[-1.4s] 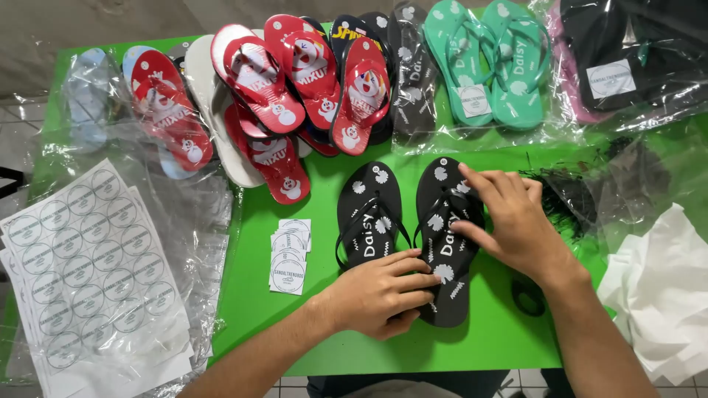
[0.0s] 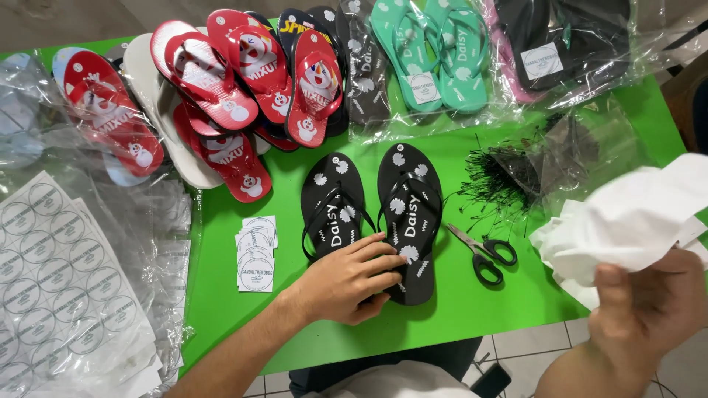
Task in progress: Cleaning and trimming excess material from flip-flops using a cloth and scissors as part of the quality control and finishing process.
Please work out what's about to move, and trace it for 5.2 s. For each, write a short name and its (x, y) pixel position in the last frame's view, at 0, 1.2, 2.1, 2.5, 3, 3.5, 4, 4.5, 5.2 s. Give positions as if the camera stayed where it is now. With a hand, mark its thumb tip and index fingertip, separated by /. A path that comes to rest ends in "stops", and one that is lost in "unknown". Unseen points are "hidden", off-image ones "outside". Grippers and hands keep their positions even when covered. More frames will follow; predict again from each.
white tissue cloth: (625, 219) (389, 201) (373, 202) (383, 227) (381, 218) (372, 222) (393, 222) (413, 215) (378, 240)
left hand: (388, 292)/(399, 280) (336, 219)/(313, 194) (329, 209)/(307, 200) (327, 209)/(311, 197) (324, 201)/(306, 173) (341, 216)/(314, 176) (328, 233)/(327, 173) (372, 254)/(363, 203) (345, 224)/(353, 206)
right hand: (610, 267)/(638, 256) (438, 211)/(449, 137) (455, 201)/(455, 204) (462, 203)/(455, 151) (431, 191)/(433, 176) (424, 208)/(422, 195) (433, 201)/(435, 190) (440, 193)/(438, 183) (406, 250)/(401, 245)

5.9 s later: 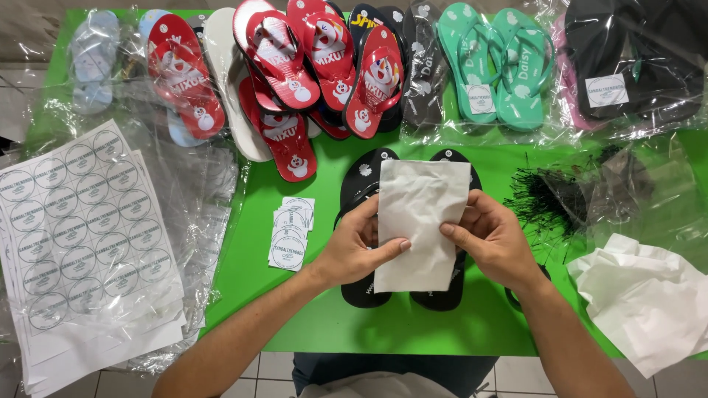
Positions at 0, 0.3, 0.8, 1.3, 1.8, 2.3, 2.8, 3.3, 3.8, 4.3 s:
white tissue cloth: (420, 224) (427, 238) (420, 239) (431, 242) (452, 218) (458, 210) (465, 203) (440, 235) (435, 224) (437, 220)
black Daisy flip-flop: (445, 230) (445, 230) (445, 230) (445, 230) (445, 230) (445, 230) (445, 230) (451, 209) (455, 201) (449, 199)
left hand: (410, 242)/(411, 192) (391, 226)/(396, 228) (385, 211)/(383, 207) (397, 224)/(410, 212) (422, 278)/(431, 257) unknown
right hand: (444, 225)/(444, 210) (456, 222)/(453, 224) (467, 246)/(451, 211) (453, 227)/(464, 219) (457, 217)/(466, 207) (466, 206)/(476, 199) (474, 196)/(479, 194) (451, 243)/(447, 243) (449, 227)/(434, 225) (452, 228)/(434, 211)

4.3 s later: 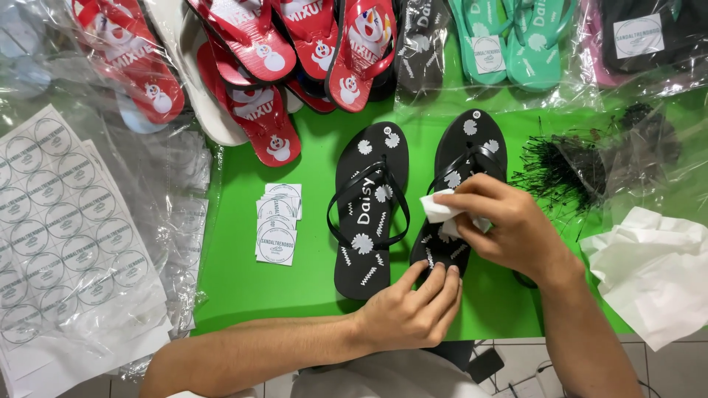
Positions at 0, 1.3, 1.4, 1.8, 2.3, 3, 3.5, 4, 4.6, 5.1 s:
white tissue cloth: (441, 207) (434, 227) (431, 257) (461, 190) (437, 206) (459, 181) (461, 198) (473, 202) (480, 151) (464, 188)
black Daisy flip-flop: (459, 196) (457, 194) (458, 194) (457, 195) (454, 192) (452, 195) (453, 199) (448, 212) (446, 216) (445, 217)
left hand: (452, 301)/(457, 280) (440, 292)/(433, 309) (440, 295)/(434, 309) (454, 290)/(452, 291) (448, 285)/(457, 265) (447, 289)/(458, 266) (451, 292)/(460, 273) (464, 304)/(466, 294) (458, 305)/(454, 306) (462, 309)/(451, 308)
right hand: (457, 215)/(438, 198) (446, 237)/(438, 237) (447, 265)/(437, 269) (470, 197)/(464, 182) (459, 216)/(434, 209) (483, 180)/(465, 171) (489, 197)/(466, 188) (494, 201)/(470, 194) (482, 161)/(476, 147) (466, 192)/(473, 192)

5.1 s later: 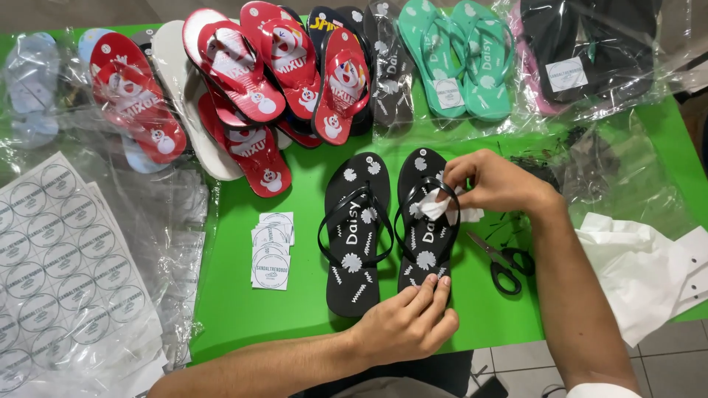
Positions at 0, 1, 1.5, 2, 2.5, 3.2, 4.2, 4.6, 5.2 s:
white tissue cloth: (440, 206) (418, 192) (410, 201) (411, 198) (428, 173) (448, 160) (456, 184) (460, 190) (460, 201)
right hand: (442, 208)/(449, 208) (436, 182)/(419, 188) (433, 197)/(412, 205) (424, 201)/(410, 197) (437, 176)/(430, 163) (448, 173)/(446, 162) (458, 190)/(451, 180) (459, 188)/(447, 179) (460, 198)/(456, 200)

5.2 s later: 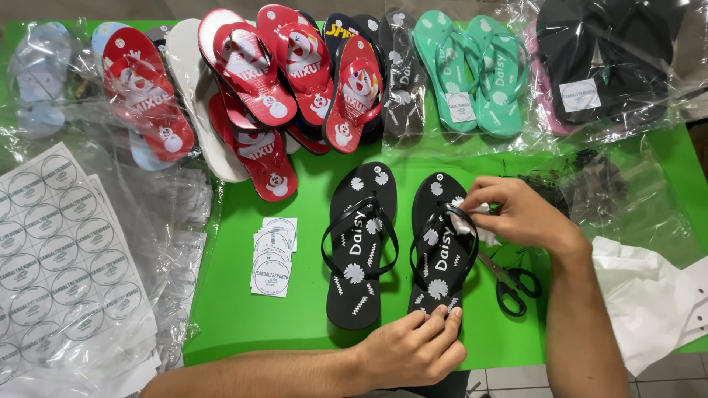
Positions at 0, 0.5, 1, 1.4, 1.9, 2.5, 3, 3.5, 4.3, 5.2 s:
white tissue cloth: (467, 219) (466, 218) (471, 211) (476, 194) (497, 183) (480, 192) (461, 204) (476, 164) (480, 171) (483, 163)
black Daisy flip-flop: (441, 252) (440, 252) (440, 249) (441, 237) (447, 222) (446, 222) (447, 221) (451, 221) (454, 227) (462, 230)
left hand: (460, 343)/(444, 344) (461, 344)/(447, 342) (461, 345)/(445, 343) (441, 328)/(447, 306) (434, 308)/(446, 277) (412, 313)/(427, 254) (412, 312)/(427, 253) (412, 314)/(432, 256) (416, 313)/(432, 260) (422, 314)/(433, 260)
right hand: (467, 216)/(463, 217) (465, 220)/(465, 219) (473, 214)/(469, 213) (476, 185)/(468, 175) (500, 171)/(492, 165) (470, 194)/(472, 180) (465, 214)/(458, 208) (486, 164)/(475, 151) (498, 168)/(476, 162) (500, 169)/(479, 155)

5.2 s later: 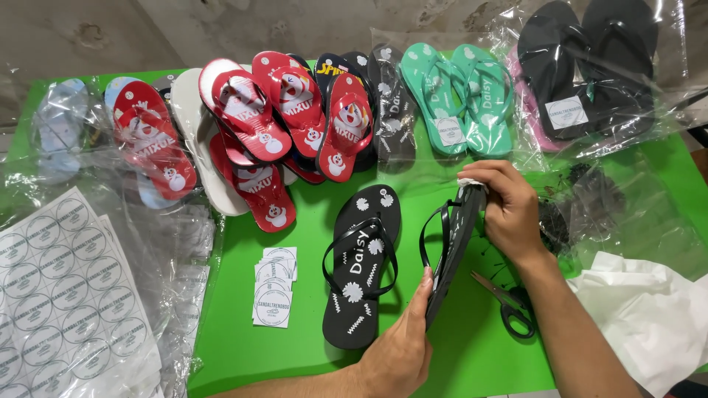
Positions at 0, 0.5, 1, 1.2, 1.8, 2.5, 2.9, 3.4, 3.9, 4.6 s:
white tissue cloth: (469, 182) (464, 174) (448, 204) (435, 226) (434, 206) (424, 225) (387, 269) (414, 232) (429, 236) (427, 232)
black Daisy flip-flop: (454, 249) (455, 248) (427, 244) (423, 242) stops
left hand: (420, 336)/(425, 281) (422, 336)/(422, 277) (420, 314)/(405, 265) (418, 312)/(400, 266) (419, 314)/(402, 266) (433, 318)/(400, 257) stops
right hand: (486, 188)/(464, 175) (475, 186)/(466, 172) (443, 209)/(440, 190) (429, 233)/(420, 221) (435, 214)/(424, 201) (428, 229)/(417, 223) (400, 281)/(391, 277) (416, 238)/(408, 226) (431, 245)/(423, 242) (429, 241)/(423, 239)

